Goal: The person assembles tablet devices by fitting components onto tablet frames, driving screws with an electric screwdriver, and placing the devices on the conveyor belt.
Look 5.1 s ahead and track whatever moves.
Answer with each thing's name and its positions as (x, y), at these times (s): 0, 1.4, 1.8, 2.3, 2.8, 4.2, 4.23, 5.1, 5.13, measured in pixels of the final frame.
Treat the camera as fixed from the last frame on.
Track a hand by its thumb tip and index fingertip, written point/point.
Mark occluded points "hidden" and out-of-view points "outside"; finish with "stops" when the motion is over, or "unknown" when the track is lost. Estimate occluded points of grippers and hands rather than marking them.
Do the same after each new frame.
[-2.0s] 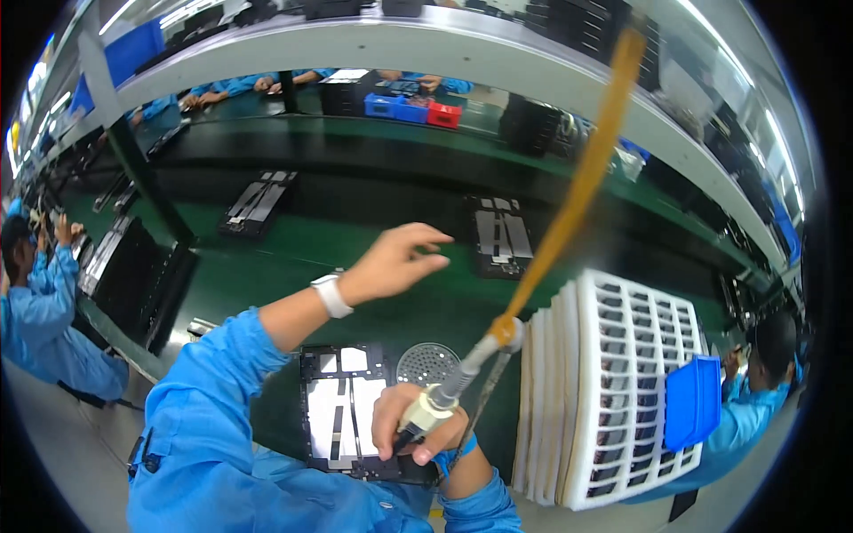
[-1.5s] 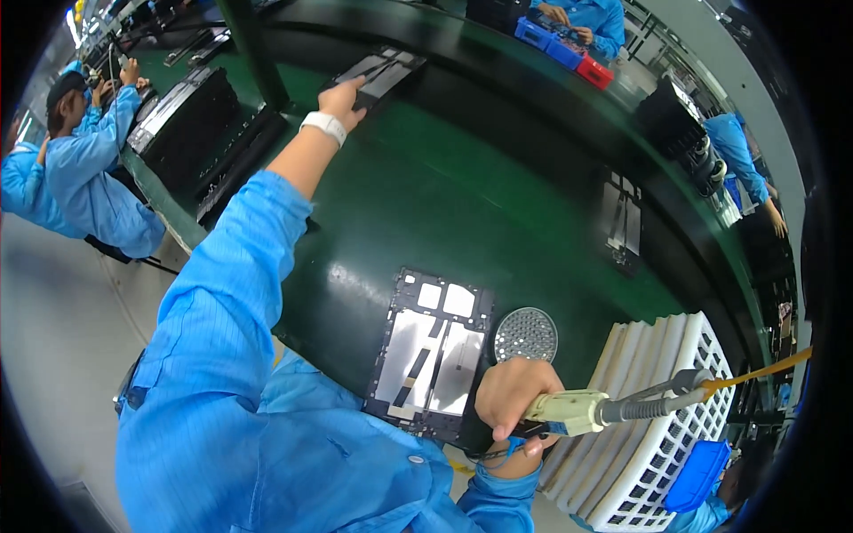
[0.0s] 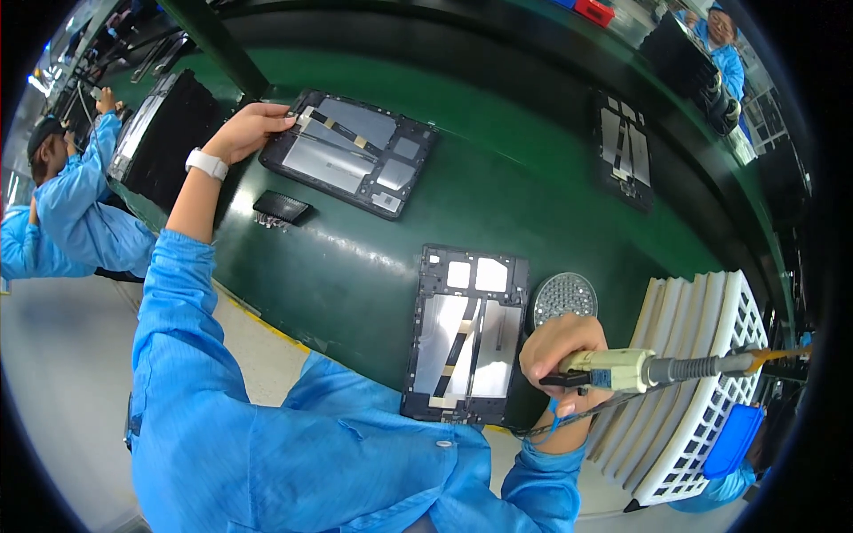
cream electric screwdriver: (606, 369) (647, 264) (647, 262) (643, 265) (645, 267) (647, 290) (648, 288) (647, 268) (647, 269)
black tablet frame with silver panel: (465, 336) (465, 336) (465, 336) (465, 336) (462, 349) stops
black tablet frame with silver panel: (350, 152) (352, 186) stops
left hand: (292, 118)/(299, 116) (417, 267)/(434, 241) (411, 262)/(423, 243) (529, 278)/(529, 267) (532, 285)/(528, 276) stops
right hand: (569, 421)/(534, 372) (607, 241)/(611, 236) (605, 241)/(606, 239) (604, 242)/(603, 238) (604, 243)/(605, 240) (611, 259)/(612, 246) (616, 258)/(617, 244) (611, 244)/(613, 243) (611, 244)/(613, 243)

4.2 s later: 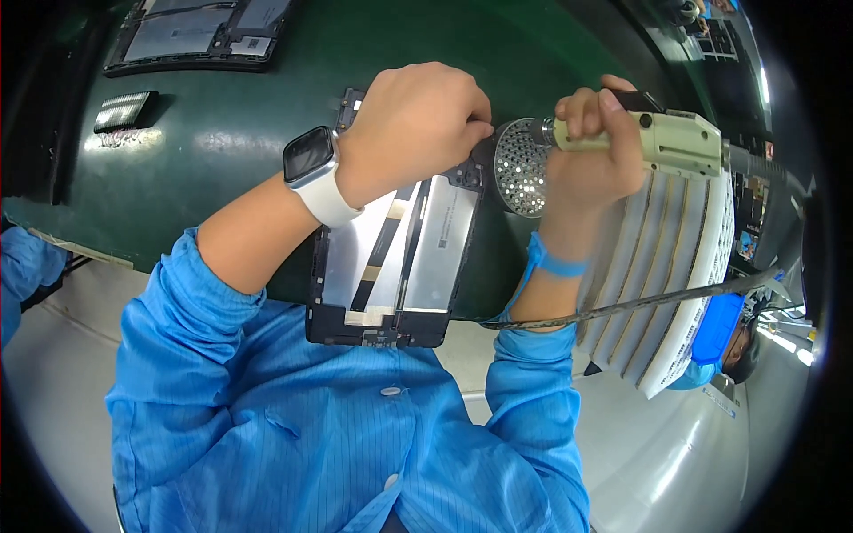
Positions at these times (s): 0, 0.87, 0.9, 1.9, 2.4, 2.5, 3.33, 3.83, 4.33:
cream electric screwdriver: (653, 141) (641, 118) (641, 118) (632, 160) (666, 178) (666, 176) (632, 154) (629, 150) (683, 175)
black tablet frame with silver panel: (396, 237) (395, 235) (395, 236) (394, 240) (394, 237) (395, 238) (399, 232) (394, 225) (378, 133)
left hand: (476, 127)/(468, 124) (478, 125)/(469, 120) (478, 125)/(469, 119) (478, 127)/(474, 120) (444, 179)/(469, 157) (443, 183)/(471, 157) (402, 244)/(422, 211) (329, 355)/(295, 255) (253, 190)/(256, 108)
right hand: (606, 97)/(605, 80) (590, 81)/(591, 81) (589, 81)/(591, 81) (560, 130)/(560, 104) (612, 139)/(608, 111) (618, 134)/(615, 110) (555, 120)/(550, 96) (534, 132)/(534, 103) (644, 132)/(643, 106)

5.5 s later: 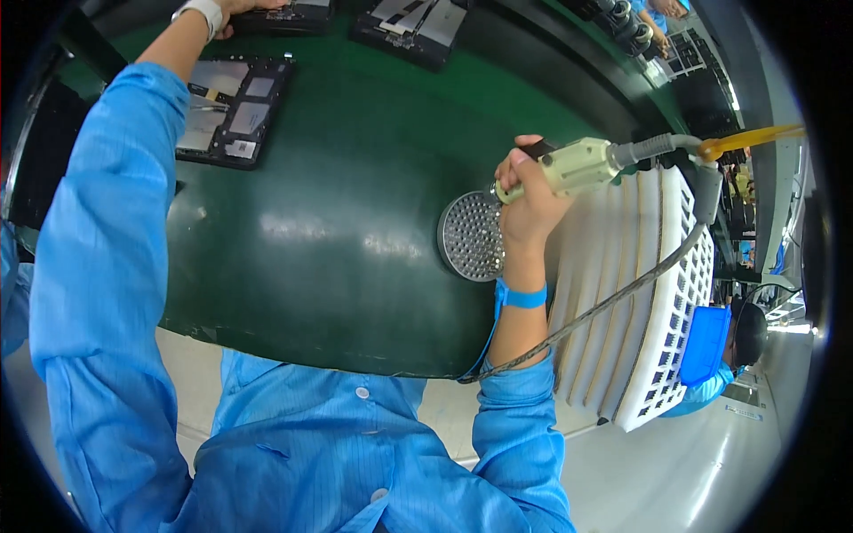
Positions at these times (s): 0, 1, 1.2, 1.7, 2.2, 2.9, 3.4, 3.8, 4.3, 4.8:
cream electric screwdriver: (566, 168) (559, 168) (559, 173) (577, 172) (588, 201) (590, 198) (593, 197) (594, 195) (587, 192) (589, 190)
black tablet frame with silver panel: (416, 21) (416, 21) (401, 4) (287, 23) stops
black tablet frame with silver panel: (283, 13) (360, 203) (360, 203) (363, 219) (351, 252) stops
small black component: hidden hidden hidden hidden hidden hidden (169, 185) (228, 186) (411, 128) (424, 156)
left hand: (251, 9)/(269, 12) (370, 8)/outside (373, 27)/(356, 7) (407, 132)/(404, 106) (188, 168)/(178, 147) (156, 204)/(141, 179) (174, 185)/(167, 173) (229, 185)/(222, 176) (408, 122)/(425, 128) (435, 162)/(433, 158)
right hand: (516, 153)/(525, 143) (506, 154)/(515, 141) (504, 154)/(514, 141) (523, 151)/(533, 137) (537, 174)/(552, 157) (533, 172)/(547, 155) (538, 170)/(549, 153) (536, 165)/(550, 154) stops

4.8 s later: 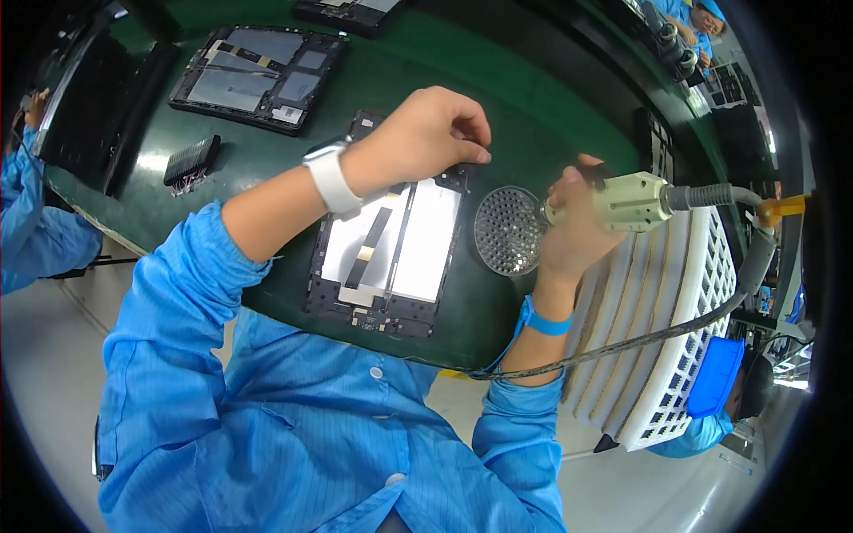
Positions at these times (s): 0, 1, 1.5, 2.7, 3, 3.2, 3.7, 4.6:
cream electric screwdriver: (621, 203) (620, 201) (604, 167) (584, 174) (587, 180) (579, 179) (585, 180) (587, 170)
black tablet frame with silver panel: (388, 233) (387, 236) (371, 266) stops
small black component: (469, 149) (462, 156) (453, 189) (447, 206) (440, 210) (440, 212) (442, 214) (456, 199)
left hand: (479, 157)/(478, 153) (472, 145)/(465, 138) (451, 174)/(449, 171) (456, 197)/(457, 189) (451, 201)/(449, 187) (450, 205)/(448, 187) (451, 204)/(449, 187) (461, 183)/(452, 174)
right hand: (568, 169)/(582, 161) (565, 167)/(582, 158) (538, 136)/(541, 112) (515, 145)/(518, 119) (508, 145)/(522, 124) (499, 147)/(514, 126) (498, 147)/(513, 125) (530, 139)/(530, 119)

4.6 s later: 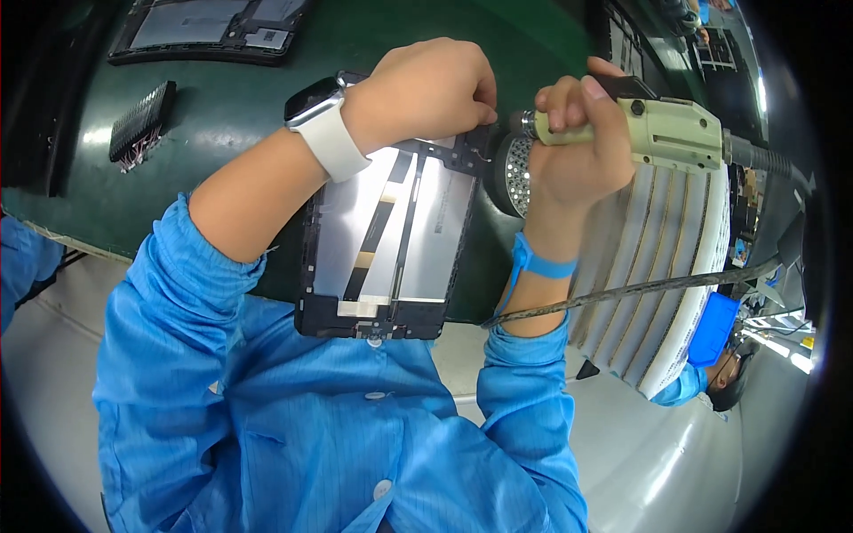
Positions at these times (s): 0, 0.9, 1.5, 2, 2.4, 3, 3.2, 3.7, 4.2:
cream electric screwdriver: (650, 132) (670, 145) (683, 170) (684, 168) (669, 149) (641, 119) (638, 115) (666, 163) (661, 147)
left hand: (485, 118)/(472, 107) (483, 121)/(476, 106) (486, 122)/(491, 114) (487, 124)/(491, 114) (481, 110)/(482, 110) (477, 106)/(476, 100) stops
right hand: (592, 85)/(589, 62) (626, 95)/(619, 70) (654, 131)/(646, 91) (652, 128)/(641, 86) (626, 104)/(616, 61) (574, 76)/(572, 63) (565, 74)/(566, 62) (631, 122)/(631, 105) (621, 109)/(624, 101)

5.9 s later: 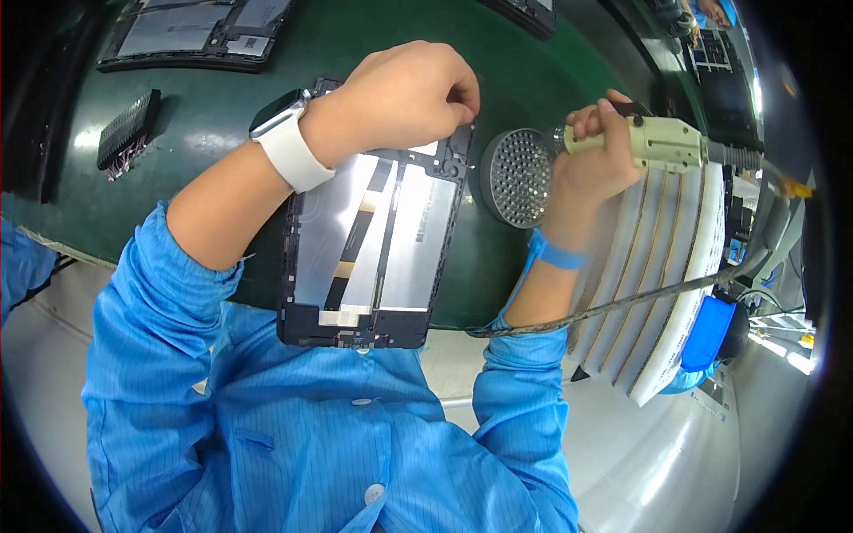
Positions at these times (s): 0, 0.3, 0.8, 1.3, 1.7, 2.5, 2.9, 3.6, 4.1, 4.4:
cream electric screwdriver: (650, 143) (651, 180) (629, 151) (511, 128) (583, 130) (565, 80) (577, 75) (618, 145) (584, 118) (595, 115)
black tablet frame with silver panel: (371, 229) (372, 238) (372, 230) (356, 237) (368, 243) (364, 206) (354, 182) outside outside hidden
left hand: (454, 113)/(460, 111) (459, 119)/(460, 114) (460, 109)/(467, 112) (434, 119)/(426, 108) (432, 177)/(450, 118) (282, 242)/(295, 214) (277, 222)/(288, 194) outside unknown
right hand: (607, 104)/(610, 96) (597, 134)/(592, 92) (531, 102)/(544, 84) (441, 118)/(467, 95) (542, 107)/(558, 97) (540, 79)/(544, 73) (552, 83)/(558, 79) (581, 112)/(593, 107) (562, 107)/(573, 102) (579, 109)/(595, 95)

